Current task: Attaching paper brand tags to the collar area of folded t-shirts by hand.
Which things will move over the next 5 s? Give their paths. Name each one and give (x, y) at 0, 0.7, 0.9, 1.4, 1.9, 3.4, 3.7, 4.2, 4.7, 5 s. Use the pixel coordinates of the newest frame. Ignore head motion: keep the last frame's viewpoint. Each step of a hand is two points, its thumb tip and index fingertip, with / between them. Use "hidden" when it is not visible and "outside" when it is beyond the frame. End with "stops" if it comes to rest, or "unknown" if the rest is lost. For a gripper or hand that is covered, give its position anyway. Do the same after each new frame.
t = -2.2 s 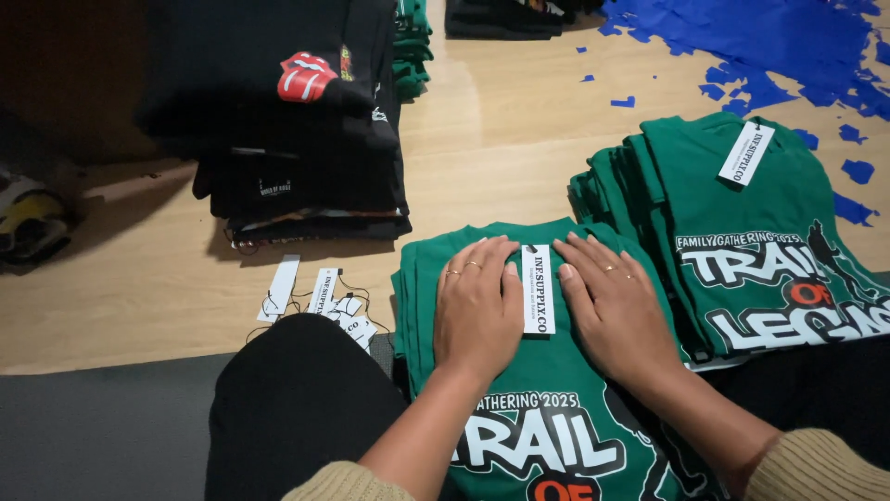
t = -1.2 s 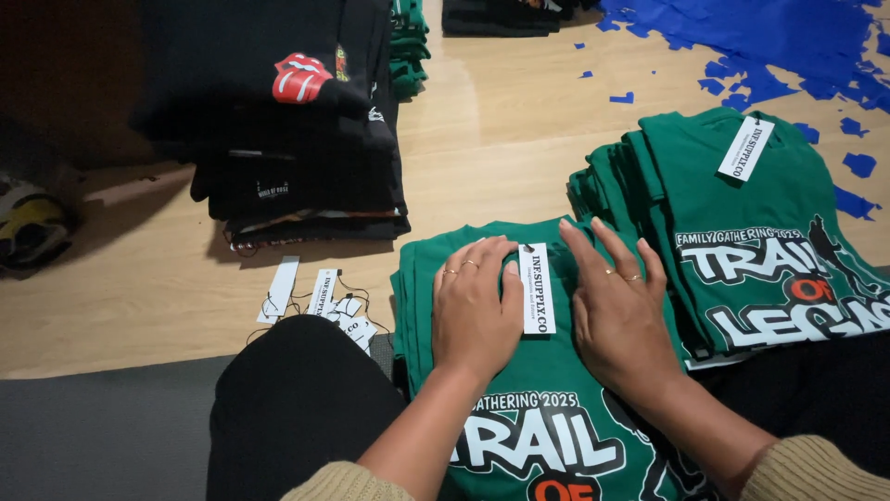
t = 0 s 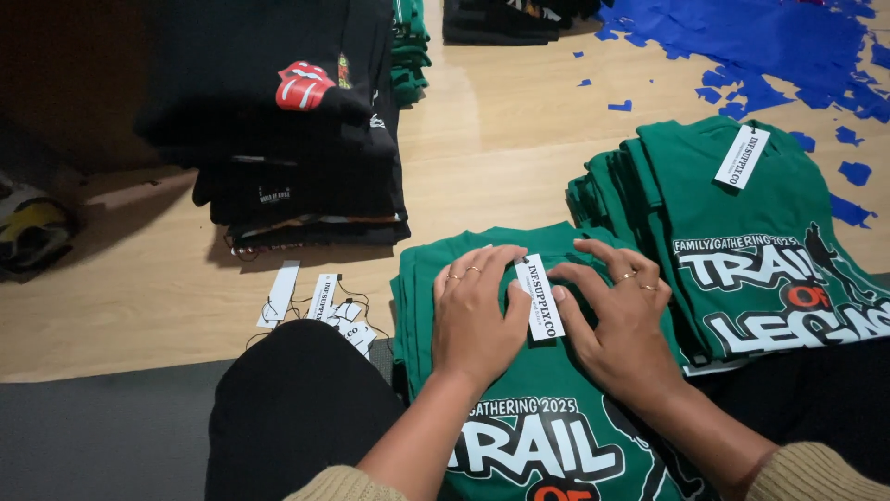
left hand: (514, 288)/(526, 249) (504, 280)/(526, 262) (516, 287)/(525, 263) (515, 284)/(523, 265) (517, 285)/(522, 264) (510, 247)/(512, 239) (511, 246)/(511, 245) (519, 242)/(509, 240) (519, 243)/(511, 240) (508, 240)/(513, 236)
right hand: (557, 291)/(548, 275) (554, 300)/(542, 280) (552, 308)/(541, 286) (546, 299)/(551, 297) (557, 303)/(571, 295) (567, 265)/(550, 254) (564, 261)/(550, 252) (537, 249)/(540, 239) (541, 246)/(544, 248) (550, 243)/(544, 243)

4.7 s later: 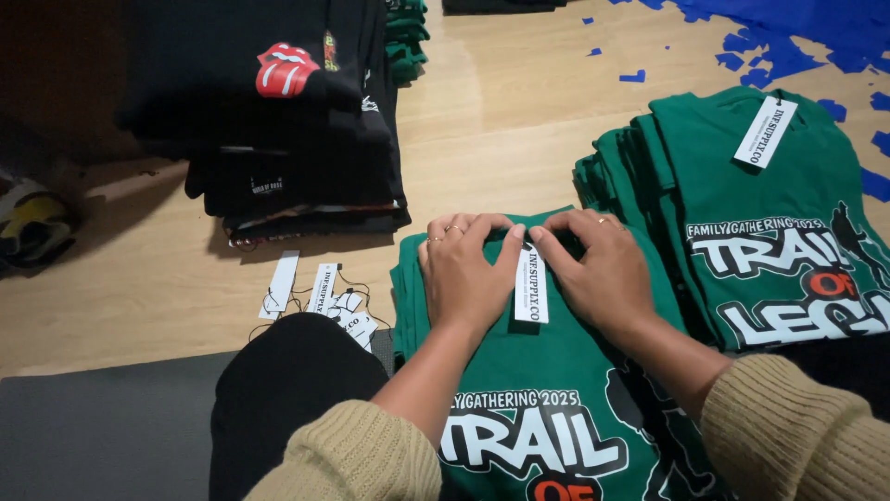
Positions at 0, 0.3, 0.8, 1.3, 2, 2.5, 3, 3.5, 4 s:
left hand: (518, 233)/(510, 230) (506, 231)/(512, 226) (507, 231)/(513, 225) (516, 233)/(510, 231) (508, 232)/(508, 231) (514, 233)/(509, 233) (520, 235)/(513, 232) (494, 233)/(512, 216) (506, 228)/(511, 225)
right hand: (541, 236)/(544, 238) (551, 233)/(545, 232) (552, 233)/(549, 231) (550, 237)/(547, 233) (553, 235)/(551, 230) (553, 233)/(554, 232) (555, 236)/(546, 228) (580, 241)/(560, 228) (561, 236)/(560, 232)

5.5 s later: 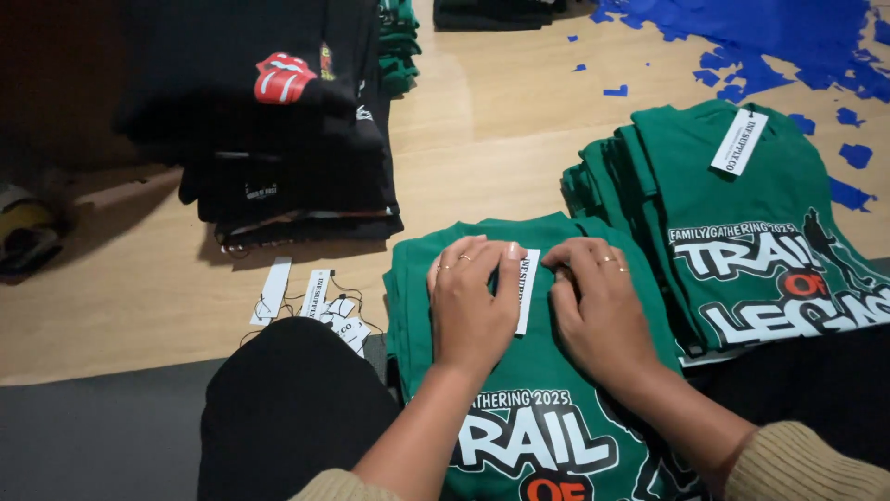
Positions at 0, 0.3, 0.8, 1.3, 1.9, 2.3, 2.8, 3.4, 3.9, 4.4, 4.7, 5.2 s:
left hand: (515, 252)/(526, 255) (526, 257)/(528, 239) (512, 250)/(531, 242) (510, 248)/(527, 241) (518, 281)/(527, 249) (515, 281)/(526, 250) (512, 280)/(524, 249) (515, 273)/(499, 231) (460, 233)/(455, 227) (459, 231)/(453, 233) (469, 232)/(458, 244) (462, 229)/(465, 249)
right hand: (564, 280)/(546, 267) (569, 283)/(536, 256) (536, 281)/(531, 271) (532, 285)/(537, 279) (538, 293)/(549, 272) (536, 289)/(553, 279) (533, 286)/(546, 299) (597, 244)/(592, 237) (605, 246)/(619, 235) (612, 216)/(617, 224) (588, 232)/(604, 232) (619, 215)/(605, 250)

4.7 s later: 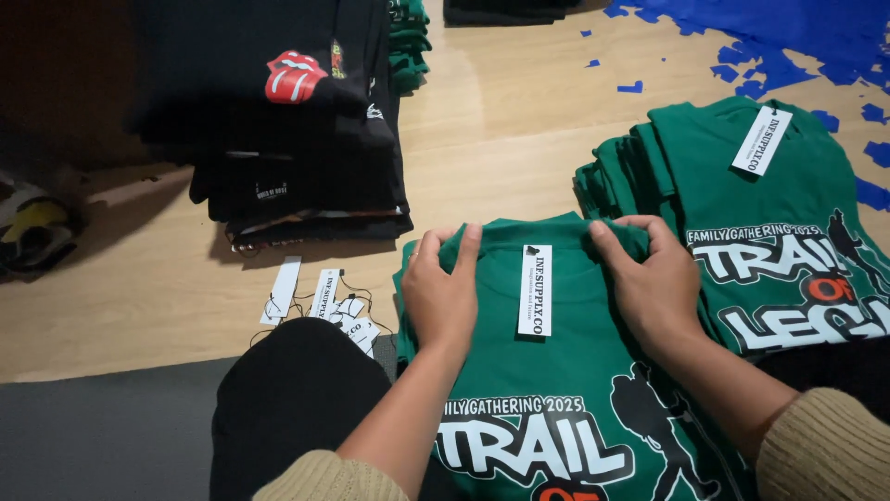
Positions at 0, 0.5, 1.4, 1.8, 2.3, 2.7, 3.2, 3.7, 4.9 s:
white paper brand tag: (535, 289) (535, 289) (535, 289) (535, 289) (535, 289) (535, 289) (535, 289) (535, 289) (557, 292)
left hand: (474, 230)/(462, 242) (467, 227)/(469, 247) (470, 232)/(474, 228) (481, 235)/(492, 228) (488, 243)/(486, 243) (506, 245)/(486, 249) (507, 247)/(487, 248) (439, 245)/(440, 223) (573, 318)/(554, 251)
right hand: (594, 231)/(611, 231) (627, 214)/(611, 249) (612, 233)/(596, 228) (602, 241)/(579, 231) (595, 236)/(588, 245) (578, 242)/(586, 247) (579, 244)/(588, 248) (640, 223)/(653, 208) (568, 278)/(548, 254)

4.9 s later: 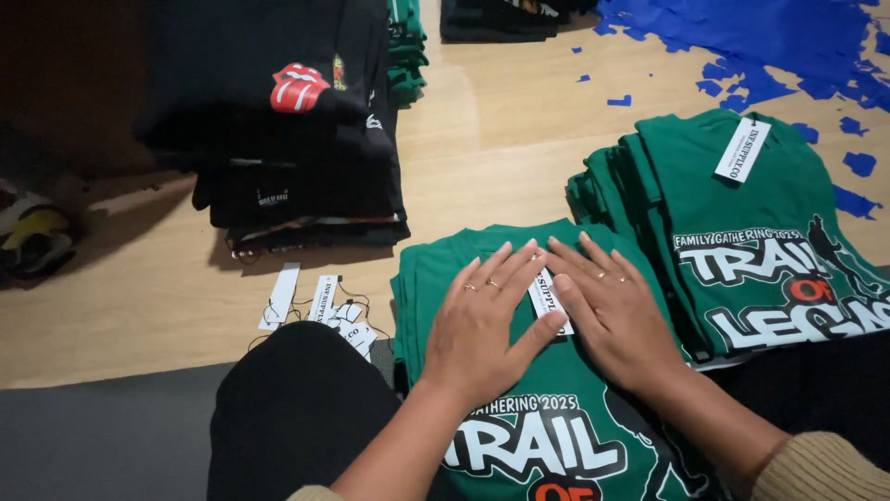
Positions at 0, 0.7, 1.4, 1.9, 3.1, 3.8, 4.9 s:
white paper brand tag: (548, 295) (528, 266) (537, 282) (541, 281) (540, 297) (539, 295) (535, 286)
left hand: (565, 321)/(545, 256) (517, 284)/(530, 258) (536, 298)/(537, 258) (539, 296)/(533, 258) (532, 303)/(529, 264) (530, 299)/(526, 244) (493, 235)/(487, 233)
right hand: (559, 282)/(540, 260) (570, 294)/(545, 267) (567, 298)/(548, 282) (572, 296)/(545, 283) (581, 288)/(603, 286) (601, 256)/(632, 246) (581, 247)/(551, 228)

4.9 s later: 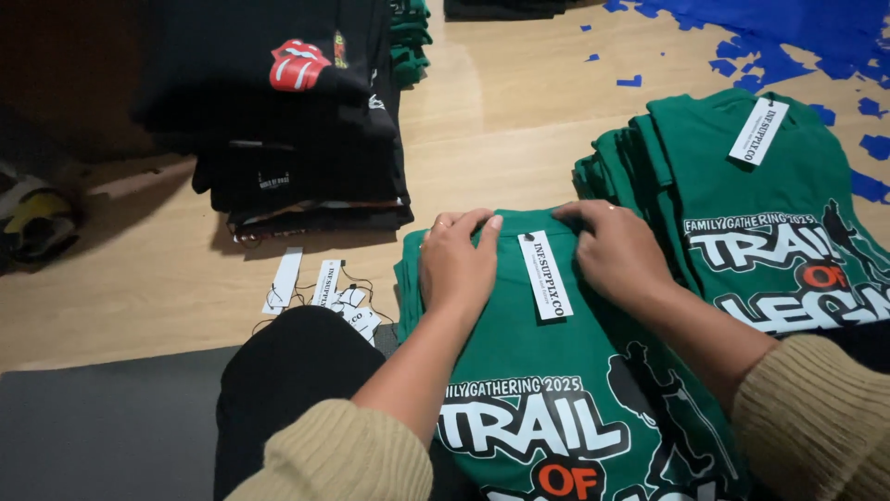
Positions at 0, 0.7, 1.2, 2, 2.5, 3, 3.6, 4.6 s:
left hand: (499, 223)/(492, 221) (502, 225)/(499, 217) (504, 222)/(501, 220) (512, 224)/(500, 223) (509, 223)/(499, 222) (486, 228)/(500, 215) (440, 228)/(444, 201) (501, 278)/(494, 239)
right hand: (589, 235)/(558, 216) (561, 228)/(563, 219) (563, 225)/(563, 220) (563, 225)/(564, 217) (565, 223)/(564, 216) (569, 226)/(567, 219) (622, 248)/(610, 199) (586, 277)/(586, 242)

